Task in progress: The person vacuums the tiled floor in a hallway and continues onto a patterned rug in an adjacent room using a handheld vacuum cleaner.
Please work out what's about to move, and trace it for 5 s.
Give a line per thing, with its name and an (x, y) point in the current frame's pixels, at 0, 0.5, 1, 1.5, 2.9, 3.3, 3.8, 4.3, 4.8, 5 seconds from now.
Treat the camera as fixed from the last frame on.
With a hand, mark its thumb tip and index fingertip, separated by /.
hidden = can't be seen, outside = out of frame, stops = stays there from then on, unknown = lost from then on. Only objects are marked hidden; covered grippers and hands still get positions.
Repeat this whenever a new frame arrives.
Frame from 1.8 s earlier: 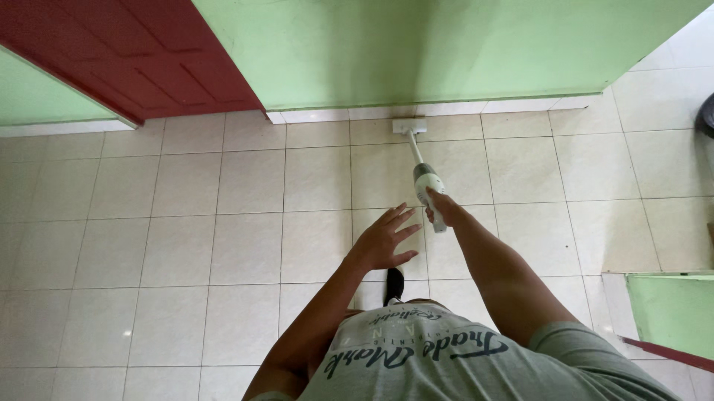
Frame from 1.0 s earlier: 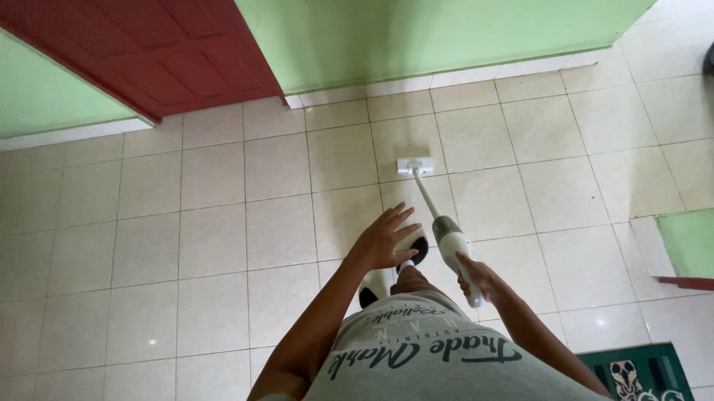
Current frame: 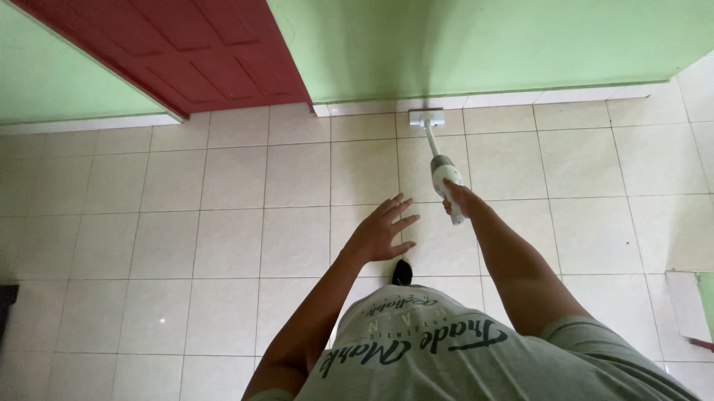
white handheld stick vacuum cleaner: (442, 165) (438, 157) (407, 221) (382, 278) (362, 165) (336, 228) (313, 297) (311, 247) (315, 174) (314, 177)
left hand: (413, 244)/(418, 216) (413, 232)/(417, 206) (356, 272)/(366, 245) (321, 308)/(333, 280) (319, 236)/(327, 212) (263, 286)/(274, 260) (231, 334)/(243, 307) (235, 307)/(245, 280) (251, 248)/(260, 223) (250, 242)/(259, 218)
right hand: (443, 178)/(442, 193) (436, 169)/(436, 185) (411, 243)/(407, 261) (394, 310)/(390, 331) (363, 175)/(363, 192) (337, 250)/(335, 270) (321, 329)/(317, 349) (318, 272)/(316, 291) (316, 185)/(317, 202) (315, 192)/(317, 208)

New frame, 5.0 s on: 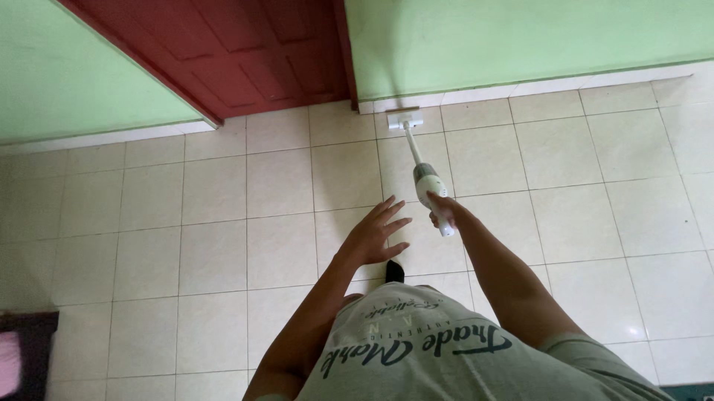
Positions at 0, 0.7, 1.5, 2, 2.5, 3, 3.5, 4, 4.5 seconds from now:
white handheld stick vacuum cleaner: (424, 174) (404, 213) (389, 301) (375, 204) (367, 169) (356, 176) (316, 267) (307, 289) (316, 199)
left hand: (407, 246)/(410, 220) (370, 280)/(377, 253) (315, 335)/(324, 308) (308, 288)/(315, 262) (317, 245)/(322, 221) (305, 252)/(313, 227) (216, 307)/(228, 282) (205, 309)/(219, 286) (217, 262)/(233, 242)
right hand: (427, 189)/(427, 206) (408, 235)/(407, 252) (403, 336)/(403, 358) (384, 221)/(388, 241) (371, 183)/(374, 200) (357, 190)/(358, 206) (315, 293)/(313, 314) (305, 323)/(303, 342) (313, 209)/(310, 227)

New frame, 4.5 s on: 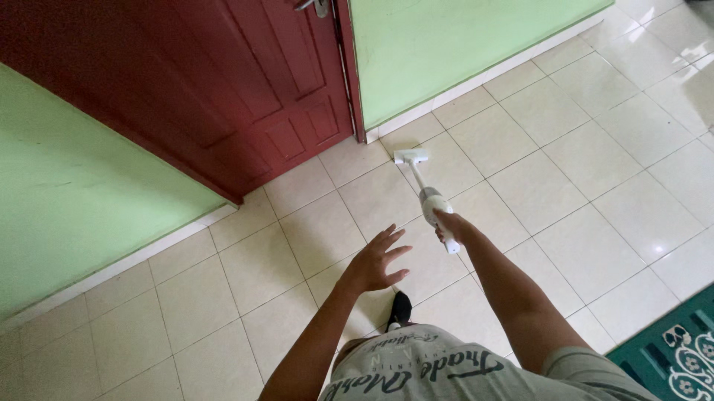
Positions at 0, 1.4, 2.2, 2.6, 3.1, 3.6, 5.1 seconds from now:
white handheld stick vacuum cleaner: (430, 197) (405, 395) (426, 277) (398, 312) (344, 377) (368, 312) (353, 285)
left hand: (407, 273)/(410, 249) outside/(341, 396) (367, 364)/(381, 339) (317, 369)/(334, 347) (251, 373)/(273, 356) (276, 314)/(296, 298) (296, 226)/(318, 222)
right hand: (432, 207)/(434, 225) outside (422, 296)/(415, 306) (387, 335)/(381, 349) outside (354, 333)/(345, 346) (333, 311)/(317, 319)

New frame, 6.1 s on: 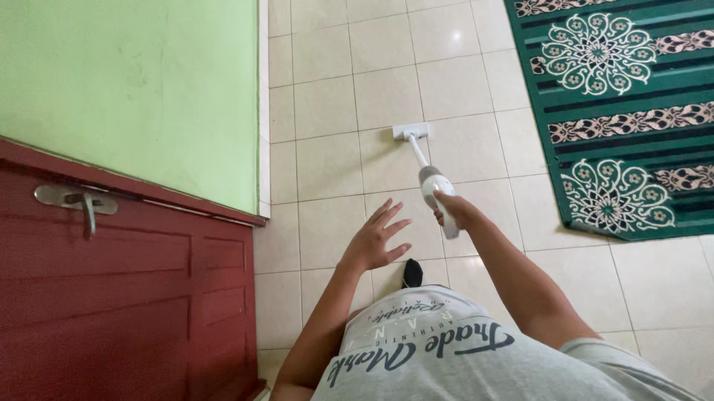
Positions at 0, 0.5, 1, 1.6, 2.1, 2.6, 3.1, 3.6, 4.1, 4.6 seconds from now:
white handheld stick vacuum cleaner: (431, 177) (436, 161) (469, 254) (487, 261) (486, 166) (507, 154) (507, 170) (550, 273) (566, 287) (557, 182)
left hand: (408, 246)/(410, 223) (436, 246)/(440, 221) (443, 320)/(449, 293) (450, 329)/(455, 302) (485, 248)/(487, 222) (506, 207)/(506, 183) (514, 244)/(514, 218) (532, 336)/(532, 308) (567, 367)/(573, 336) (592, 289)/(596, 262)
right hand: (435, 191)/(435, 205) (437, 172)/(436, 187) (476, 281)/(477, 299) (497, 286)/(498, 302) (485, 181)/(487, 196) (517, 171)/(517, 187) (510, 187)/(509, 203) (566, 306)/(565, 324) (583, 312)/(581, 330) (559, 191)/(556, 209)

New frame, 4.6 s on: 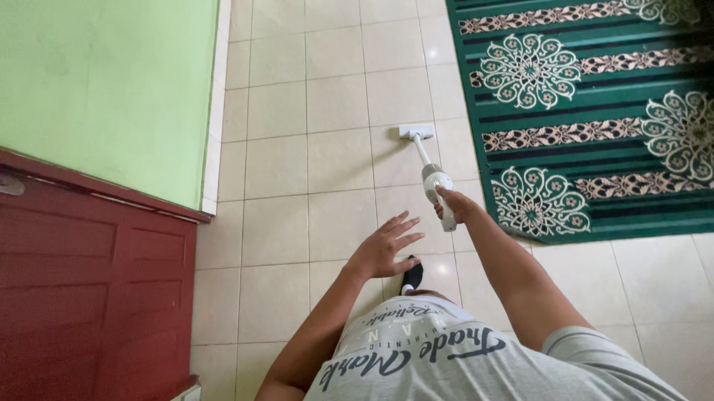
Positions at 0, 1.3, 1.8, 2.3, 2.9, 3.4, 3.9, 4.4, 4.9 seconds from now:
white handheld stick vacuum cleaner: (433, 174) (479, 227) (503, 275) (498, 190) (510, 153) (526, 207) (543, 311) (566, 345) (602, 378)
left hand: (416, 260)/(422, 236) (467, 283)/(472, 258) (473, 328)/(476, 300) (493, 262)/(494, 237) (526, 209)/(527, 185) (540, 277)/(542, 252) outside/(555, 380) outside outside
right hand: (434, 181)/(432, 199) (486, 250)/(485, 269) (517, 302)/(514, 318) (498, 202)/(495, 218) (511, 166)/(508, 182) (531, 227)/(525, 244) (549, 343)/(544, 356) (580, 381)/(578, 399) outside

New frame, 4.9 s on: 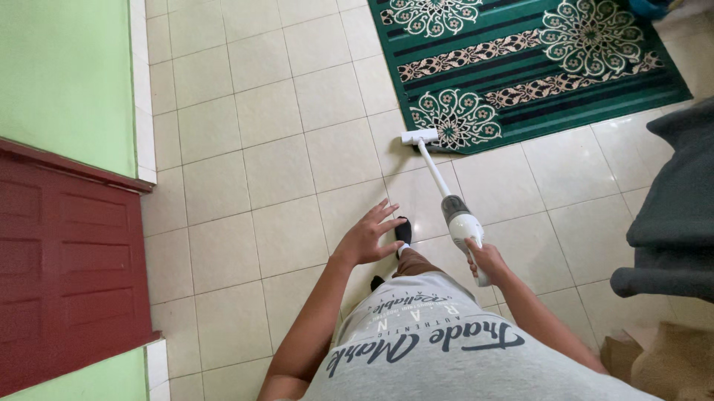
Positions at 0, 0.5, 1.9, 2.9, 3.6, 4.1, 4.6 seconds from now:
white handheld stick vacuum cleaner: (454, 208) (453, 165) (446, 29) outside outside (462, 29) (461, 10)
left hand: (401, 245)/(406, 221) (417, 218)/(418, 196) (448, 19)/(448, 2) outside outside (436, 22)/(437, 7) (466, 20)/(465, 4)
right hand: (466, 239)/(468, 255) (458, 190)/(462, 207) (451, 48)/(448, 59) outside outside/(442, 2) (473, 44)/(475, 64) (466, 18)/(467, 37)

